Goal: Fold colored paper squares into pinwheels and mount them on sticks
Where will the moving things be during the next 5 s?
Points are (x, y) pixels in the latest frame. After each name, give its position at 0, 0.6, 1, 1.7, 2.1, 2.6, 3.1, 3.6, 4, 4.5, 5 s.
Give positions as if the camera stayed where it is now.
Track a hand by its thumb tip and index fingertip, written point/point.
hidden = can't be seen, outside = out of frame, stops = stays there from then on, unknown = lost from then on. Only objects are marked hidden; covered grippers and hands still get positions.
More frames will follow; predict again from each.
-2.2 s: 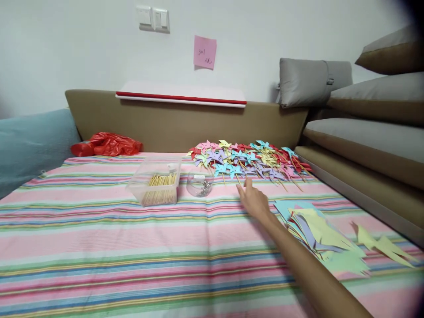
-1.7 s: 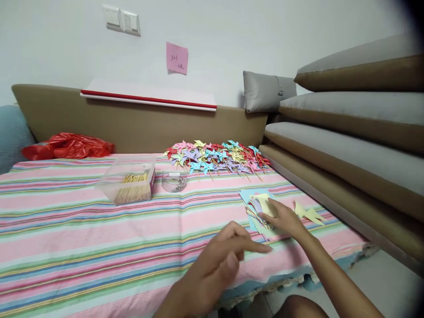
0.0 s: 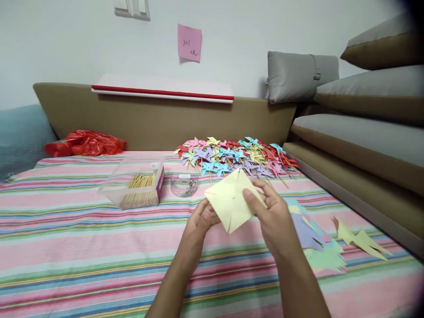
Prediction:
yellow pinwheel paper: (233, 199) (197, 201) (191, 200) (193, 198) (195, 199) (196, 199) (196, 199) (196, 201) (203, 217) (211, 202) (206, 201)
left hand: (209, 206)/(218, 193) (200, 202)/(200, 200) (193, 203)/(190, 195) (199, 203)/(197, 194) (200, 203)/(199, 199) (200, 204)/(201, 202) (201, 205)/(200, 209) (200, 206)/(194, 194) (205, 221)/(202, 205) (206, 215)/(206, 208) (208, 213)/(207, 210)
right hand: (245, 187)/(244, 180) (215, 200)/(217, 186) (203, 215)/(198, 215) (205, 208)/(204, 211) (202, 210)/(202, 212) (205, 208)/(203, 211) (204, 208)/(203, 210) (210, 202)/(210, 198) (204, 216)/(200, 211) (213, 200)/(209, 193) (209, 201)/(206, 192)

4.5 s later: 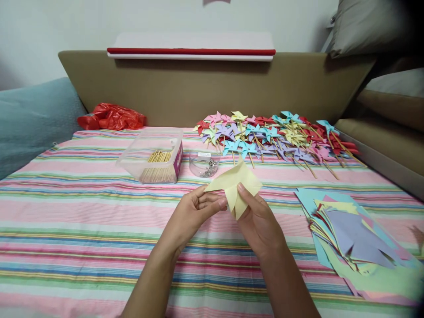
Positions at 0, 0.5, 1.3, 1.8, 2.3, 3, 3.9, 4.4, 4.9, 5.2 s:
yellow pinwheel paper: (236, 185) (229, 184) (224, 184) (203, 180) (211, 178) (221, 179) (218, 179) (228, 193) (240, 181) (230, 183)
left hand: (228, 200)/(228, 192) (231, 198)/(229, 194) (223, 188)/(222, 196) (203, 180)/(202, 184) (212, 183)/(211, 190) (222, 189)/(221, 197) (218, 187)/(217, 195) (226, 197)/(226, 194) (230, 196)/(224, 182) (230, 190)/(226, 188)
right hand: (239, 183)/(232, 173) (233, 184)/(229, 173) (230, 183)/(225, 173) (220, 204)/(210, 199) (220, 198)/(218, 198) (227, 191)/(226, 192) (226, 192)/(241, 174) (229, 196)/(222, 192) (241, 181)/(235, 179) (233, 185)/(225, 179)

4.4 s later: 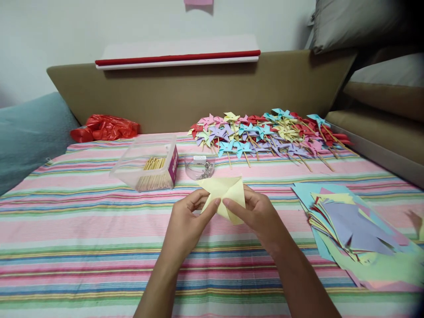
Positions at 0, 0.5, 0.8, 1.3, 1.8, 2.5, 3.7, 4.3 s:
yellow pinwheel paper: (224, 195) (234, 182) (225, 185) (209, 185) (203, 185) (213, 186) (216, 187) (218, 191)
left hand: (221, 199)/(222, 196) (225, 198)/(219, 184) (225, 192)/(222, 190) (206, 186)/(208, 191) (199, 184)/(198, 193) (212, 189)/(212, 196) (215, 191)/(210, 204) (214, 192)/(210, 207)
right hand: (224, 198)/(218, 195) (235, 182)/(230, 180) (227, 187)/(219, 182) (233, 187)/(237, 177) (215, 207)/(211, 206) (223, 195)/(222, 199) (221, 197)/(223, 200) (226, 196)/(239, 173)

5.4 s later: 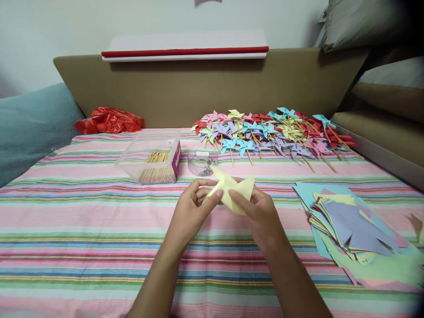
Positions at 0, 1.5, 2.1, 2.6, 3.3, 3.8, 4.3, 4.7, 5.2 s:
yellow pinwheel paper: (230, 190) (203, 185) (216, 186) (219, 186) (212, 187) (209, 184) (139, 182) (115, 183) (111, 183)
left hand: (225, 192)/(220, 187) (203, 182)/(204, 190) (218, 188)/(218, 194) (222, 189)/(221, 196) (215, 186)/(214, 194) (211, 182)/(211, 190) (138, 181)/(146, 185) (110, 183)/(123, 184) (104, 184)/(120, 188)
right hand: (229, 189)/(227, 184) (215, 200)/(214, 201) (224, 193)/(224, 193) (225, 193)/(226, 194) (222, 199)/(227, 198) (234, 188)/(234, 186) (240, 221)/(238, 225) (200, 159)/(204, 158) (199, 166)/(202, 163)

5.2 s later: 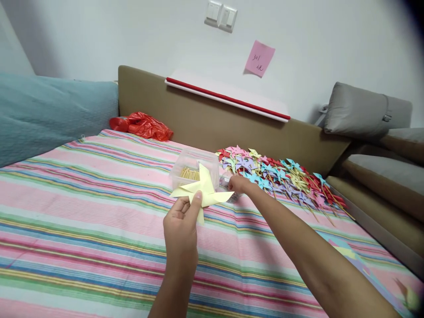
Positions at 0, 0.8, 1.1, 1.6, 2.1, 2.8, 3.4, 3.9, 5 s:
yellow pinwheel paper: (202, 191) (217, 190) (226, 194) (260, 205) (268, 212) (291, 226) (298, 232) (296, 233) (299, 236)
small metal pin: hidden hidden (273, 202) (289, 242) (293, 242) (301, 242) stops
left hand: (204, 191)/(203, 196) (217, 190)/(215, 190) (228, 194)/(224, 201) (267, 206)/(258, 209) (272, 213)/(265, 216) (292, 231)/(285, 241) (301, 237)/(293, 243) (299, 238)/(291, 245) (304, 241)/(295, 252)
right hand: (227, 190)/(228, 187) (228, 187)/(229, 183) (272, 209)/(269, 211) (303, 260)/(290, 237) (291, 260)/(282, 240) (307, 246)/(304, 245) (308, 247)/(304, 246) (305, 246)/(301, 247) (304, 246)/(302, 248)

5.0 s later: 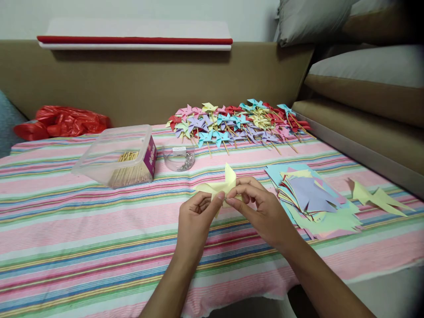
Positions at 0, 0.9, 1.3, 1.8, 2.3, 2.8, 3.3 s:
yellow pinwheel paper: (223, 189) (228, 189) (230, 188) (231, 189) (230, 190) (226, 207) (211, 178)
left hand: (225, 194)/(221, 207) (231, 197)/(228, 208) (227, 197)/(226, 206) (226, 199)/(229, 200) (223, 199)/(227, 194) (215, 206)/(226, 203) (204, 188)/(202, 185)
right hand: (228, 198)/(226, 200) (233, 196)/(234, 198) (233, 194)/(237, 175) (232, 194)/(230, 193) (232, 192)/(233, 195) (237, 199)/(231, 199) (216, 181)/(213, 184)

